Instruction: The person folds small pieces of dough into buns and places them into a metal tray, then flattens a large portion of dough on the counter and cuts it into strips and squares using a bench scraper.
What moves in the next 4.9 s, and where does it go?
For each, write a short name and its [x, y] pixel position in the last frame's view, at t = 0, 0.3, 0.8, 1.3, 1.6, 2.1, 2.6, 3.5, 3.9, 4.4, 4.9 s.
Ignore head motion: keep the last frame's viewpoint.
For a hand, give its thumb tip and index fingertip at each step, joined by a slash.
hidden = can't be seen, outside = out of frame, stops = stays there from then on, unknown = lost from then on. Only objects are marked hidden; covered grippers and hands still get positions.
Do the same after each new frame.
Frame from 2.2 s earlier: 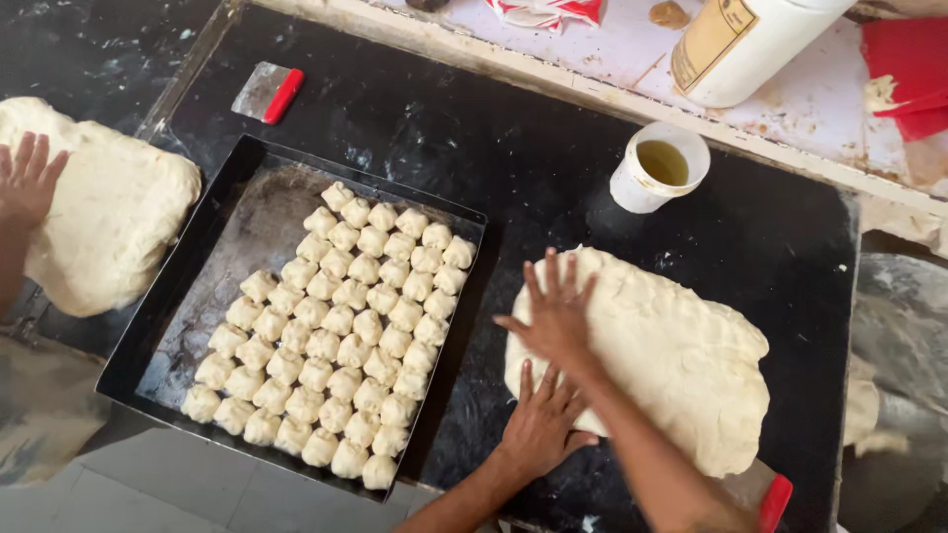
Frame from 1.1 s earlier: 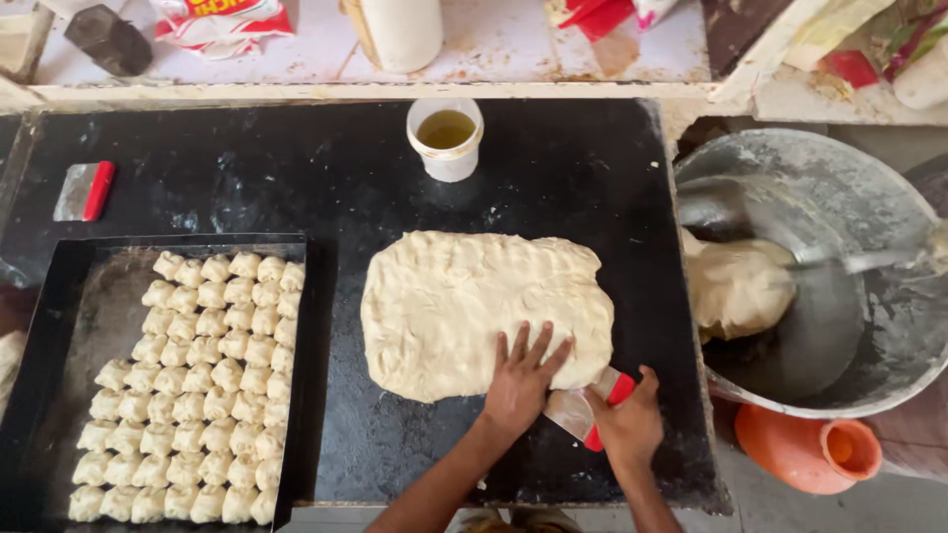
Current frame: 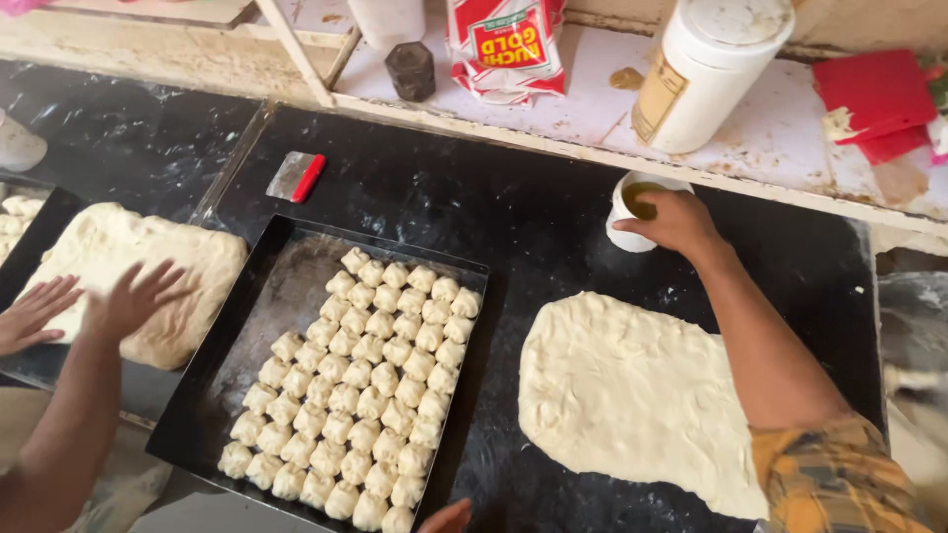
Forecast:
large slab of dough: [644, 397] [644, 397] [644, 397] [644, 397] [666, 367] [664, 377] [665, 371] [654, 385] [650, 373] [663, 382] [661, 394]
left hand: [465, 488]/[476, 465] [490, 423]/[528, 407] [647, 347]/[670, 332] [668, 347]/[673, 324] [622, 362]/[607, 313] [693, 465]/[686, 416] [661, 477]/[658, 432] [743, 520]/[737, 449] [736, 490]/[756, 454] [789, 531]/[785, 467] [793, 532]/[791, 474]
right hand: [619, 225]/[634, 199] [742, 188]/[684, 193] [661, 366]/[663, 336] [669, 409]/[673, 364] [713, 414]/[732, 365] [612, 341]/[630, 296] [526, 352]/[552, 305] [745, 404]/[750, 365] [746, 453]/[775, 461] [830, 396]/[858, 380] [812, 365]/[814, 341]

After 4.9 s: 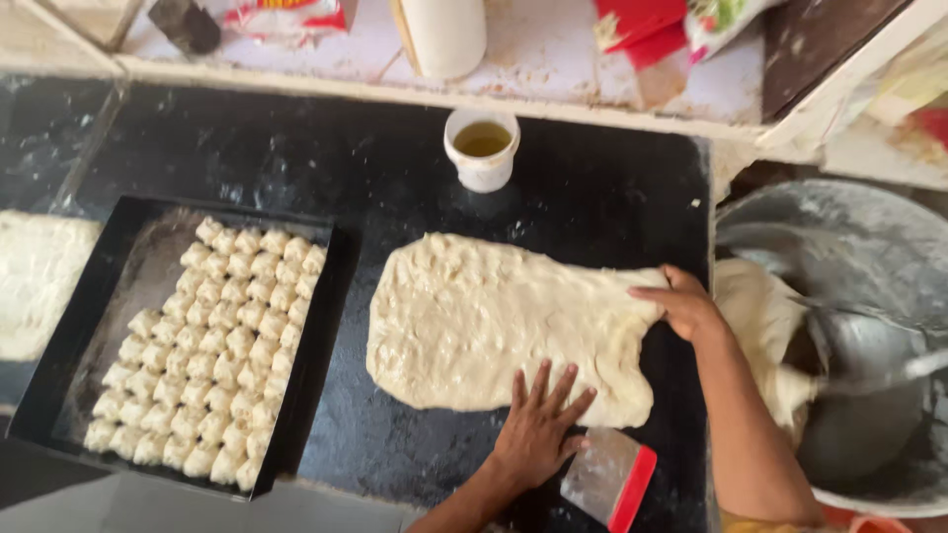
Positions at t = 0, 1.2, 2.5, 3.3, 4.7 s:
large slab of dough: [511, 329] [507, 320] [474, 298] [487, 309] [504, 305]
left hand: [590, 434]/[591, 382] [551, 453]/[548, 395] [414, 389]/[403, 344] [414, 382]/[384, 329] [552, 454]/[539, 380]
right hand: [628, 280]/[640, 256] [530, 286]/[552, 259] [345, 303]/[372, 242] [444, 264]/[457, 219] [530, 439]/[553, 380]

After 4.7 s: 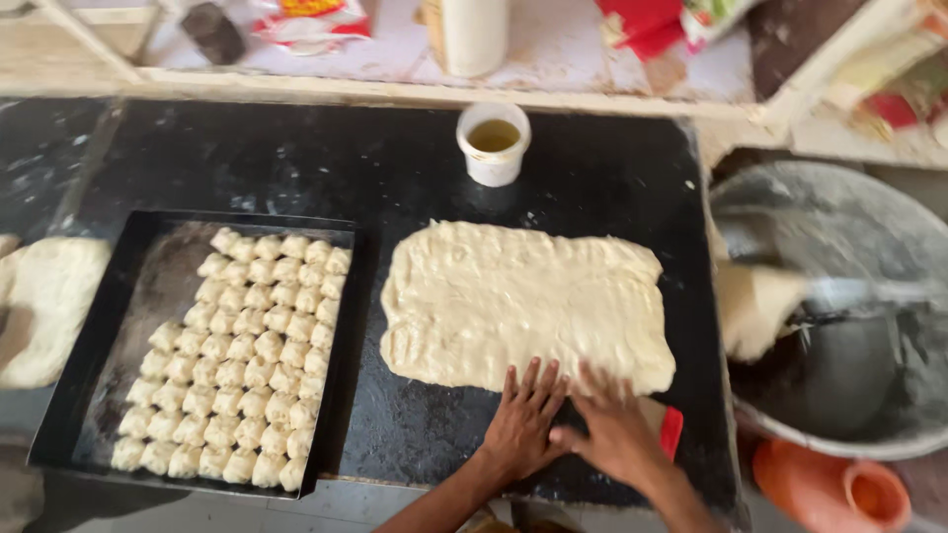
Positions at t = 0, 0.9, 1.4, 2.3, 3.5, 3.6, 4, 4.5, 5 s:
large slab of dough: [524, 308] [529, 317] [521, 321] [515, 312] [482, 313] [487, 312] [487, 305] [499, 296] [519, 301]
left hand: [577, 446]/[561, 377] [640, 428]/[622, 365] [655, 449]/[640, 380] [486, 395]/[458, 341] [430, 379]/[412, 334] [431, 380]/[416, 332] [447, 379]/[425, 331] [475, 380]/[448, 328] [552, 421]/[534, 361]
right hand: [554, 434]/[571, 378] [600, 292]/[616, 260] [591, 275]/[608, 236] [484, 321]/[508, 278] [382, 255]/[419, 219] [383, 264]/[418, 213] [413, 281]/[437, 240] [506, 335]/[523, 289] [566, 411]/[582, 357]

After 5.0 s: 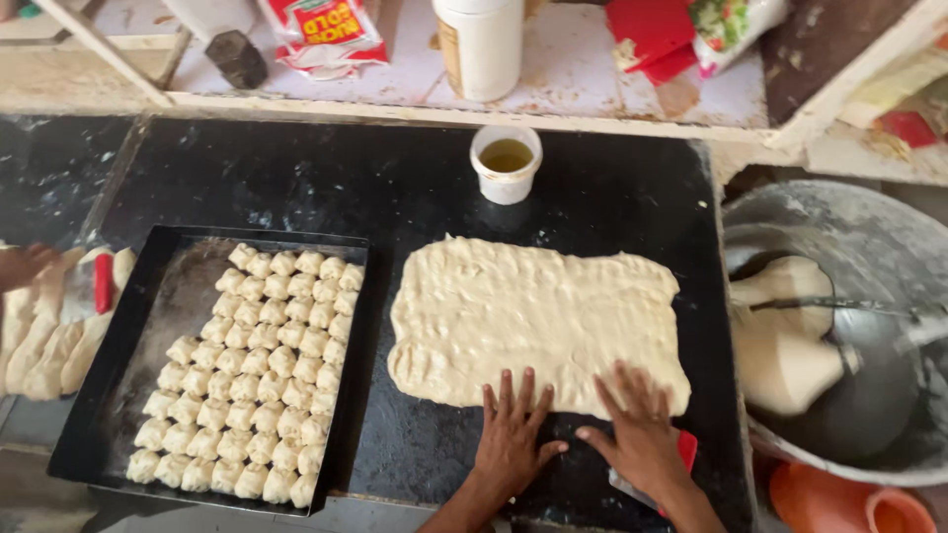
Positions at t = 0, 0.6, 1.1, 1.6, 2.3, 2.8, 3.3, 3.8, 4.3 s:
metal bench scraper with red handle: [659, 465] [658, 458] [707, 470] [689, 266] [709, 309] [719, 356] [719, 297] [667, 227] [678, 292]
left hand: [572, 446]/[551, 384] [639, 461]/[628, 394] [647, 478]/[648, 412] [635, 502]/[636, 453] [560, 467]/[554, 447] [565, 470]/[561, 444] [544, 472]/[539, 434] [550, 468]/[543, 430] [553, 456]/[543, 423]
right hand: [585, 434]/[599, 377] [652, 446]/[662, 431] [709, 477]/[740, 458] [694, 282]/[717, 256] [702, 320]/[729, 298] [720, 372]/[749, 354] [725, 306]/[758, 279] [672, 235]/[690, 211] [692, 291]/[706, 258]

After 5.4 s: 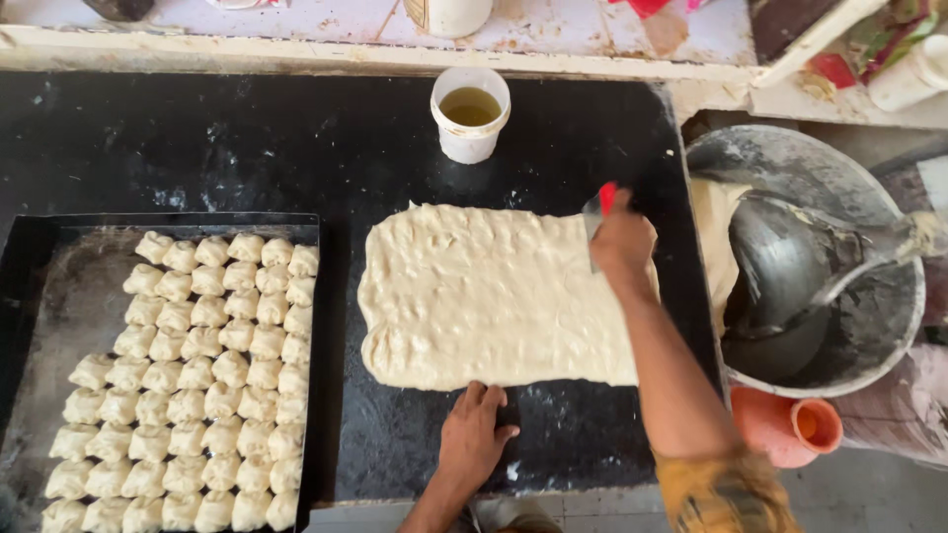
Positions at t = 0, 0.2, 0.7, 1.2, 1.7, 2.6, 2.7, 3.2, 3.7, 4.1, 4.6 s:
metal bench scraper with red handle: [598, 218] [599, 198] [602, 264] [618, 381] [603, 272] [596, 325] [592, 349] [595, 362] [529, 201] [546, 242] [543, 383]
left hand: [516, 431]/[502, 400] [517, 428]/[503, 398] [511, 430]/[498, 401] [503, 428]/[497, 397] [490, 448]/[491, 407] [504, 439]/[498, 402] [507, 436]/[500, 398] [504, 444]/[500, 407] [495, 443]/[492, 405] [503, 450]/[499, 412] [471, 449]/[465, 418]
right hand: [610, 228]/[632, 192] [600, 204]/[623, 179] [610, 272]/[632, 244] [615, 369]/[643, 340] [601, 282]/[630, 250] [595, 321]/[611, 285] [596, 349]/[623, 322] [595, 370]/[630, 341] [537, 203]/[559, 172] [548, 267]/[568, 241] [543, 384]/[570, 350]

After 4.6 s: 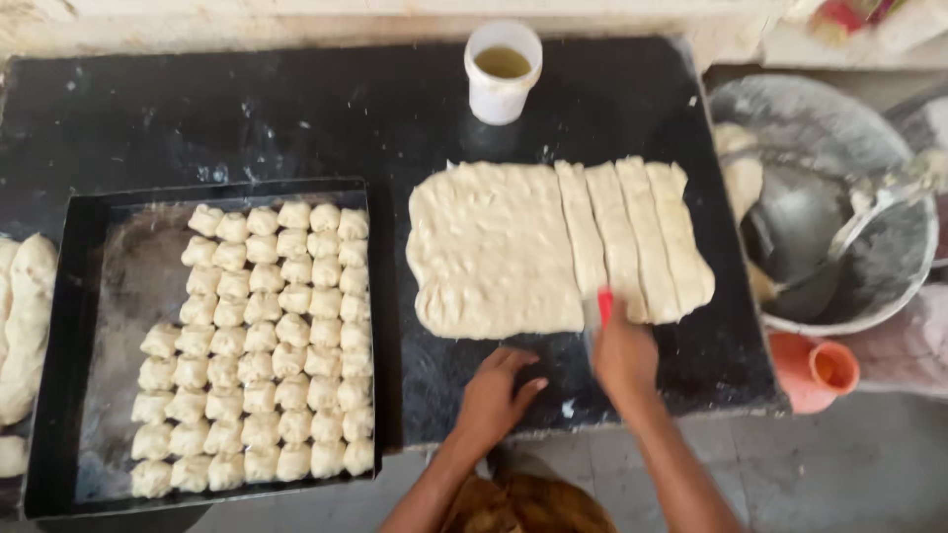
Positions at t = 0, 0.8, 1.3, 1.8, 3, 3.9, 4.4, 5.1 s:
metal bench scraper with red handle: [600, 318] [542, 159] [572, 223] [573, 335] [561, 184] [550, 323] [507, 148] [520, 198]
left hand: [541, 376]/[531, 351] [493, 403]/[469, 347] [493, 393]/[471, 343] [491, 394]/[471, 337] [469, 361]/[473, 340] [476, 373]/[477, 331] [471, 361]/[479, 328] [470, 367]/[477, 333]
right hand: [600, 319]/[624, 286] [548, 161]/[569, 136] [577, 234]/[589, 201] [575, 330]/[592, 301] [559, 196]/[582, 174] [549, 322]/[573, 288] [507, 148]/[528, 110] [522, 199]/[541, 166]

